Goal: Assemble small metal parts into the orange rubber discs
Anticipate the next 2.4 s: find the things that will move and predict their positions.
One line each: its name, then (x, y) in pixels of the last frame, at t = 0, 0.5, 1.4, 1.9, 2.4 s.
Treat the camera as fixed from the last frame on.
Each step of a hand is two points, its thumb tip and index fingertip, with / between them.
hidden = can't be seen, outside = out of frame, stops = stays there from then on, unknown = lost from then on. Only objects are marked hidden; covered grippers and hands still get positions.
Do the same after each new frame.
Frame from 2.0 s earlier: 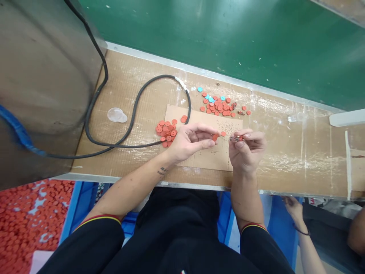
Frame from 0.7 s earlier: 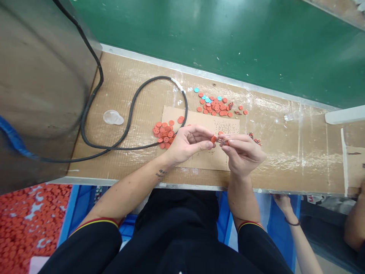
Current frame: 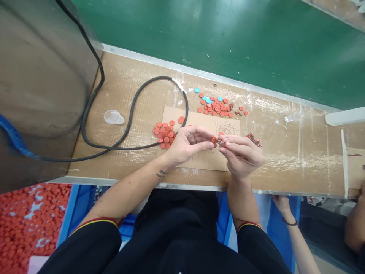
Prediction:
left hand: (217, 147)/(213, 139) (217, 147)/(213, 139) (220, 157)/(213, 147) (218, 154)/(214, 149) (218, 154)/(220, 146)
right hand: (216, 148)/(222, 147) (217, 149)/(224, 147) (217, 150)/(225, 148) (218, 153)/(227, 152) (222, 151)/(230, 147)

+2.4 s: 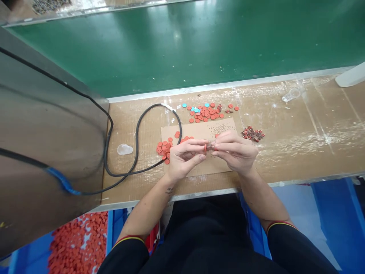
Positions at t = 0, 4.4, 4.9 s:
right hand: (210, 153)/(212, 148) (308, 177)/(310, 176) (329, 183)/(324, 179)

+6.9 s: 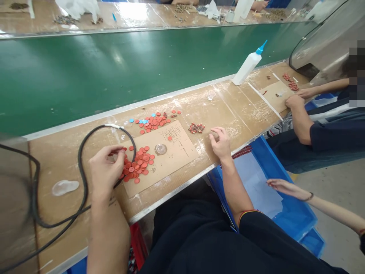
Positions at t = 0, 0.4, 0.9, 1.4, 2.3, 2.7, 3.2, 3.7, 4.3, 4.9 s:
orange rubber disc: (125, 149) (124, 149) (116, 146) (110, 144) (114, 145) (114, 145) (115, 144) (116, 144) (115, 144) (123, 150)
small metal part with red end: hidden (201, 129) (154, 138) (161, 138) (159, 147) (159, 147) (159, 148) (159, 148) (158, 147) (160, 141)
left hand: (123, 151)/(124, 149) (122, 151)/(124, 149) (118, 147)/(116, 144) (112, 147)/(106, 144) (114, 144)/(109, 142) (113, 142)/(110, 142) (113, 143)/(110, 142) (114, 142)/(110, 142) (113, 142)/(111, 142) (123, 151)/(125, 145)
right hand: (209, 134)/(207, 131) (201, 130)/(200, 131) (155, 136)/(154, 136) (162, 139)/(156, 137) (161, 145)/(160, 147) (161, 145)/(160, 147) (160, 146)/(160, 148) (160, 146)/(160, 149) (161, 146)/(161, 149) (161, 142)/(163, 139)

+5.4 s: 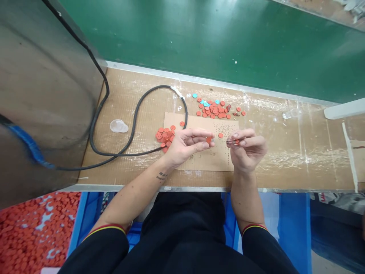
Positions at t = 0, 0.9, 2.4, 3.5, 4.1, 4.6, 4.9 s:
small metal part with red end: (233, 142) (233, 142) (218, 142) stops
left hand: (211, 146)/(211, 136) (212, 144)/(211, 134) (213, 144)/(207, 143) (213, 147)/(207, 144) (215, 151)/(210, 146) stops
right hand: (231, 144)/(237, 147) (232, 146)/(238, 143) (215, 146)/(220, 146) (214, 146)/(220, 150) (214, 146)/(220, 148) (215, 146)/(220, 151) (217, 146)/(220, 151)

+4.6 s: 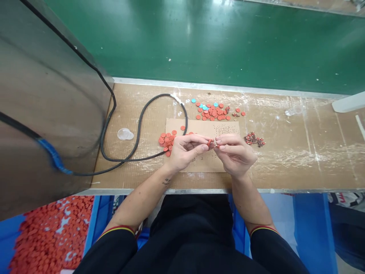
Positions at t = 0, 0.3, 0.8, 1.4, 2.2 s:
orange rubber disc: (209, 143) (209, 144) (211, 143) (213, 143) (211, 157)
small metal part with red end: (214, 144) (215, 144) (217, 143) (218, 145) (216, 155)
left hand: (210, 147)/(210, 146) (209, 147)/(209, 147) (208, 148)/(210, 146) (210, 150)/(212, 146) (212, 158)/(211, 152)
right hand: (213, 147)/(217, 152) (215, 147)/(217, 152) (216, 146)/(217, 147) (215, 150)/(219, 146) (215, 156)/(217, 156)

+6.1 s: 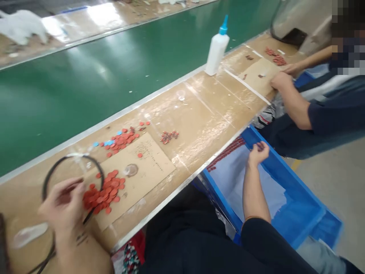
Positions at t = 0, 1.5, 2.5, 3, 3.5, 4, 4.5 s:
small metal part with red end: hidden (117, 199) (115, 199) (115, 167) (122, 165) (122, 162) (119, 169)
right hand: (254, 143)/(257, 139) (116, 199)/(122, 187) (116, 199)/(119, 188) (116, 168)/(115, 166) (122, 165)/(122, 164) (120, 165)/(119, 162) (121, 169)/(118, 169)

